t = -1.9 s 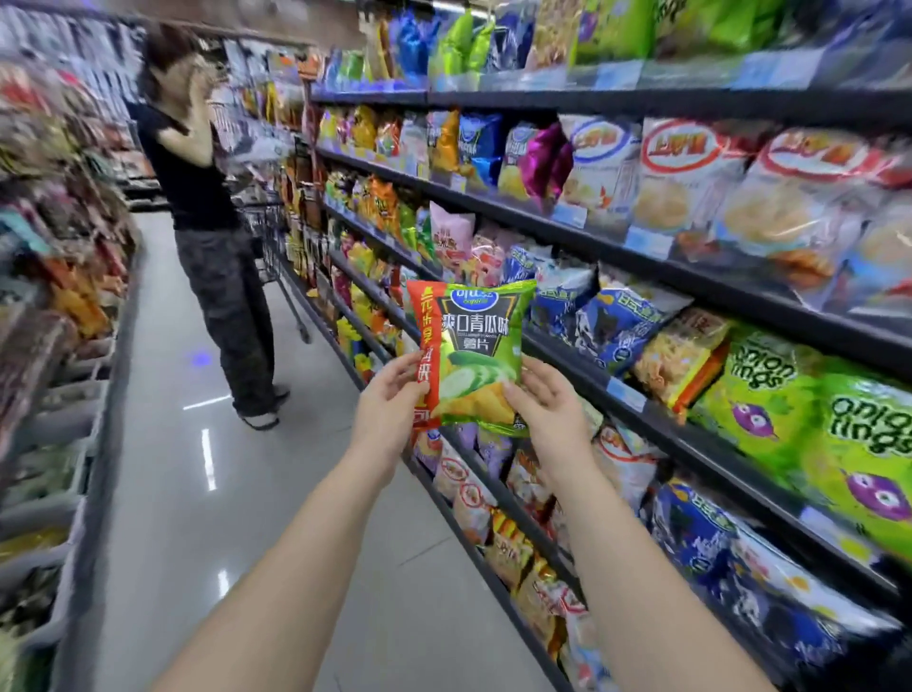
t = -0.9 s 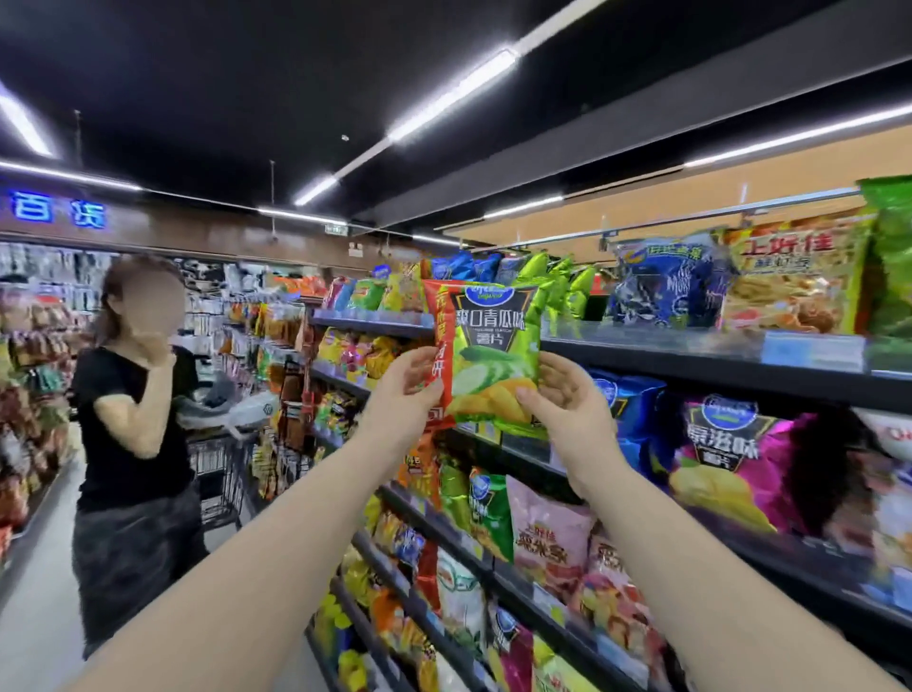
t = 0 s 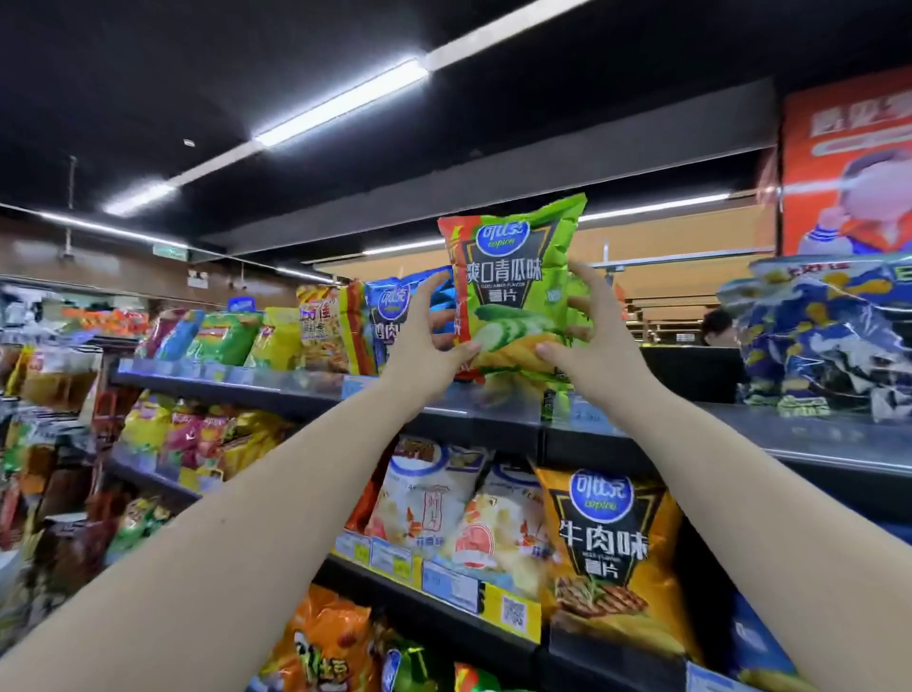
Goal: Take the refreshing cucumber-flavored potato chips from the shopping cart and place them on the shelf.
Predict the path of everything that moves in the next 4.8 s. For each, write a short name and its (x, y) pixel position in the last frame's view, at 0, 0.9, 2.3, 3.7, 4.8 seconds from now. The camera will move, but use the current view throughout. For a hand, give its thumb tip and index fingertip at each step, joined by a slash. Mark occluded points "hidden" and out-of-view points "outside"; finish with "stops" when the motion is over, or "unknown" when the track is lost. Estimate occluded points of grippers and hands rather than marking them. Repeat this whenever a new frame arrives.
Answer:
green cucumber chip bag: (510, 293) (493, 316) (486, 330) hidden hidden
left hand: (481, 342)/(449, 280) (475, 338)/(464, 290) (902, 512)/(904, 444) unknown
right hand: (538, 342)/(565, 262) (511, 347)/(543, 291) outside unknown

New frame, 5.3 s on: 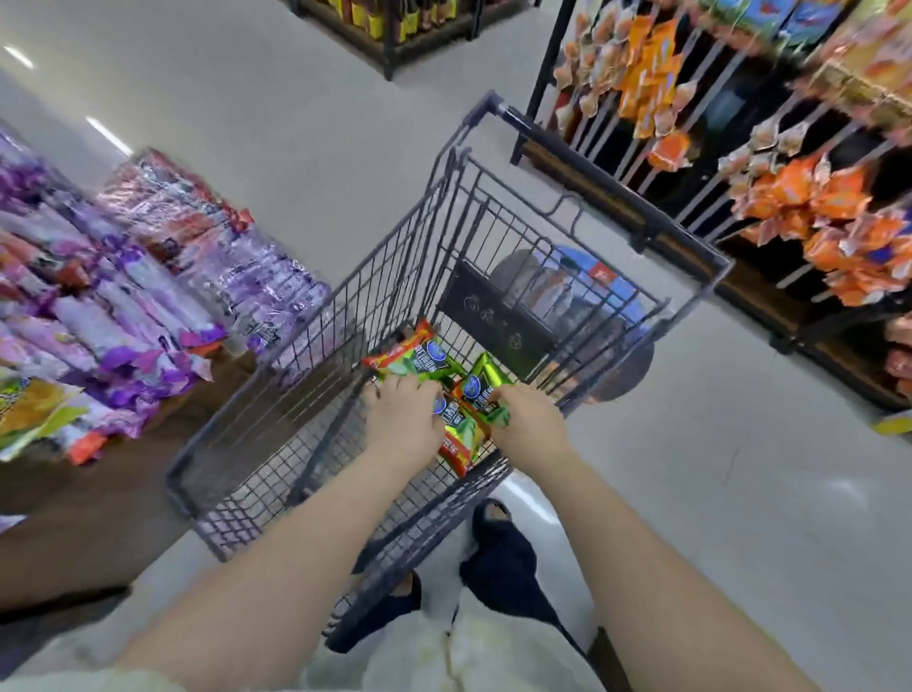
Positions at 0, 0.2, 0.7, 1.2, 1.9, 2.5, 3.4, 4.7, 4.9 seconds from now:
green cucumber chip bag: (484, 387) (484, 387) (484, 387) (475, 395) (454, 373) (298, 494) hidden hidden hidden
left hand: (439, 410)/(438, 389) (438, 386)/(436, 366) (464, 413)/(458, 404) (494, 427)/(468, 419) (468, 393)/(435, 405) (357, 505)/(297, 537) unknown
right hand: (497, 422)/(492, 393) (501, 383)/(495, 361) (504, 386)/(498, 370) (482, 411)/(488, 375) (466, 381)/(461, 345) (331, 484)/(284, 442) unknown

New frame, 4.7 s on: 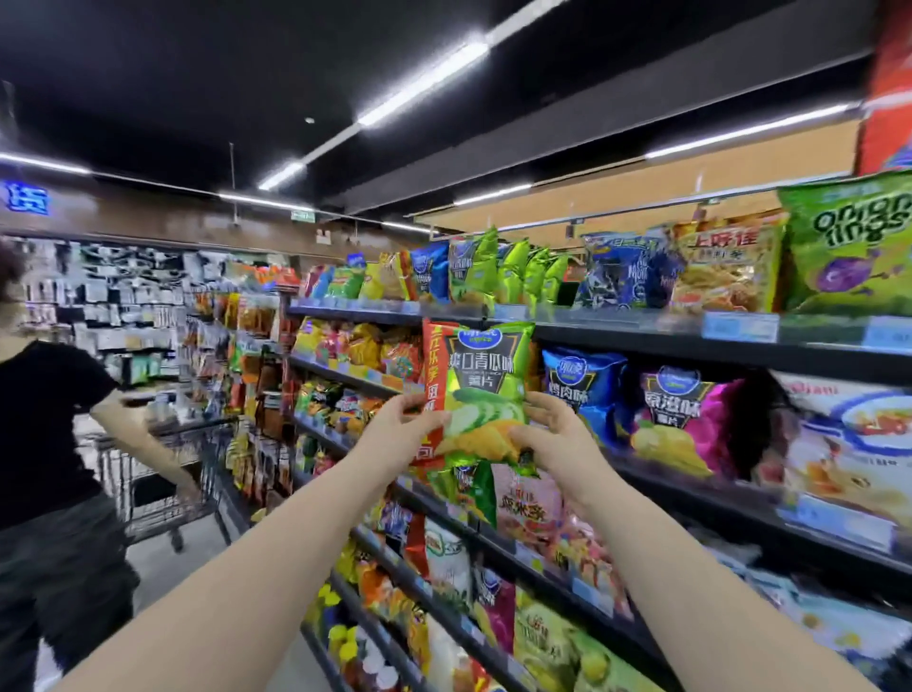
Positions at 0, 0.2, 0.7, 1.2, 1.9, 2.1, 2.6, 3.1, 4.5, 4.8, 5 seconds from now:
green cucumber chip bag: (476, 392) (481, 356) (516, 247) (536, 268) (558, 271) (566, 273) (581, 277) (570, 281) (575, 282) (575, 282) hidden
left hand: (446, 409)/(432, 397) (451, 370)/(444, 360) (494, 269)/(484, 252) (517, 293)/(520, 275) (501, 308)/(505, 307) (500, 308)/(504, 307) (501, 308)/(506, 306) (501, 309)/(507, 305) (534, 320)/(540, 311) (610, 349)/(626, 333) (734, 452)/(768, 428)
right hand: (508, 428)/(522, 395) (500, 386)/(515, 360) (519, 264)/(547, 244) (527, 284)/(564, 243) (542, 290)/(586, 251) (556, 289)/(592, 249) (577, 289)/(611, 246) (571, 306)/(559, 276) (554, 322)/(558, 305) (633, 396)/(638, 372) (758, 544)/(773, 502)

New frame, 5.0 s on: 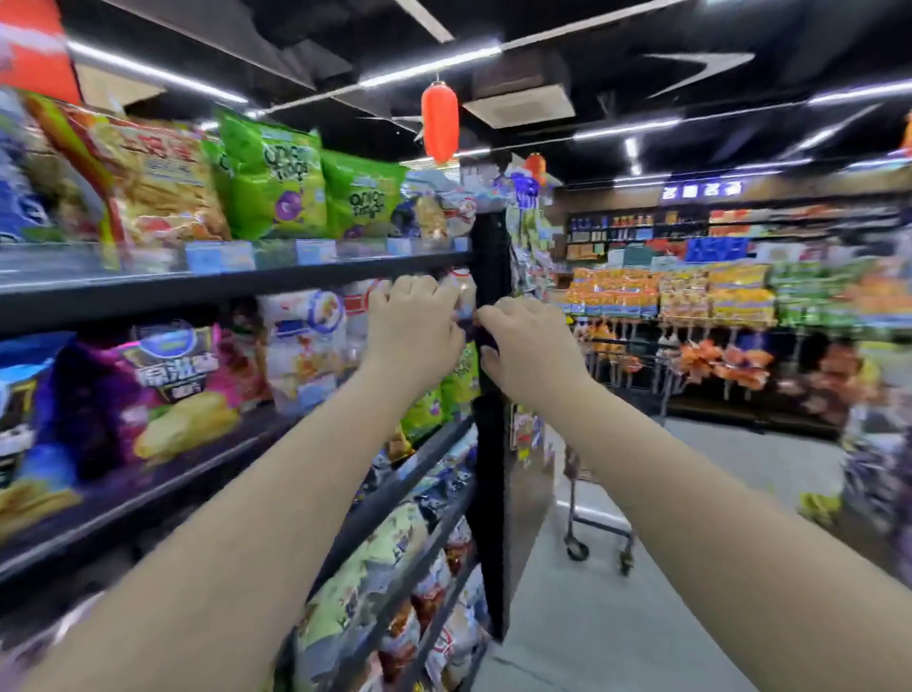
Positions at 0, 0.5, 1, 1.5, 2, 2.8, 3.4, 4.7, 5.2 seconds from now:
green cucumber chip bag: hidden hidden (627, 446) (627, 446) (627, 446) (627, 446) (626, 445) (618, 425) (650, 462)
left hand: (453, 325)/(445, 305) (712, 408)/(706, 399) (712, 425)/(708, 419) (709, 419)/(709, 418) (677, 390)/(675, 390) (614, 395)/(610, 397) (634, 436)/(635, 447) (639, 410)/(636, 420) (686, 454)/(682, 461)
right hand: (493, 360)/(491, 335) (754, 429)/(746, 412) (740, 438)/(736, 426) (736, 423)/(731, 417) (697, 391)/(691, 387) (631, 396)/(623, 397) (631, 433)/(623, 436) (625, 416)/(612, 414) (652, 438)/(634, 439)

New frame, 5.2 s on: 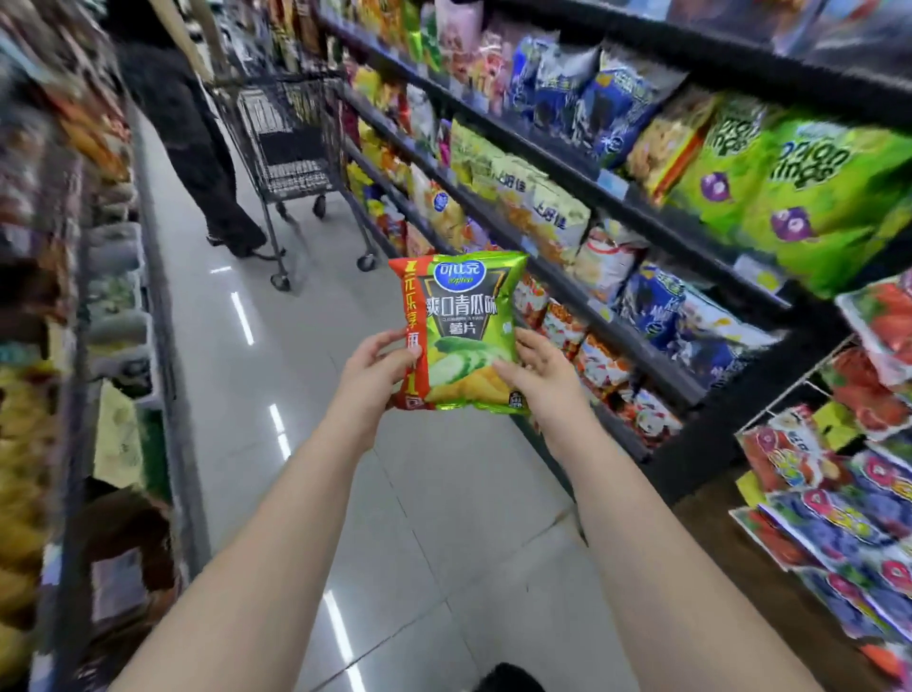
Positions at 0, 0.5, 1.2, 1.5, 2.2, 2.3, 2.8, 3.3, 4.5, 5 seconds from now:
green cucumber chip bag: (459, 332) (402, 65) outside outside outside outside outside outside outside outside
left hand: (417, 352)/(413, 333) (369, 80)/(364, 65) outside outside outside outside outside outside outside outside
right hand: (492, 366)/(507, 337) (429, 85)/(442, 65) outside outside outside outside outside outside outside outside

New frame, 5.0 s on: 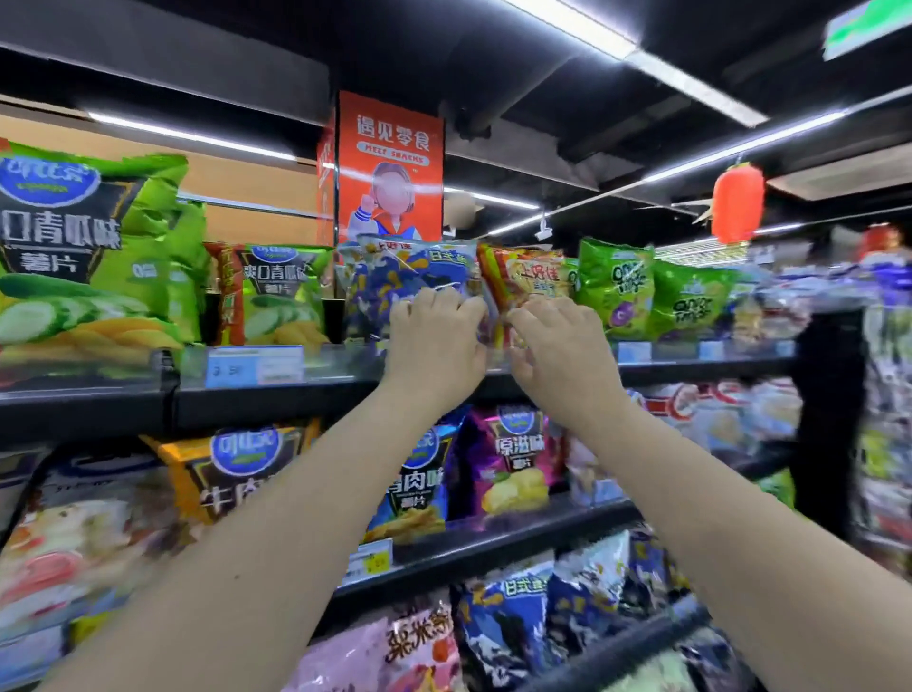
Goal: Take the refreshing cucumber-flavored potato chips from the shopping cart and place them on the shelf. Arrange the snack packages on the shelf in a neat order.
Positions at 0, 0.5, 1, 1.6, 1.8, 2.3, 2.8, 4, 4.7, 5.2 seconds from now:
left hand: (478, 338)/(476, 311) outside outside outside outside outside outside outside outside outside
right hand: (518, 358)/(518, 324) outside outside outside outside outside outside outside outside outside

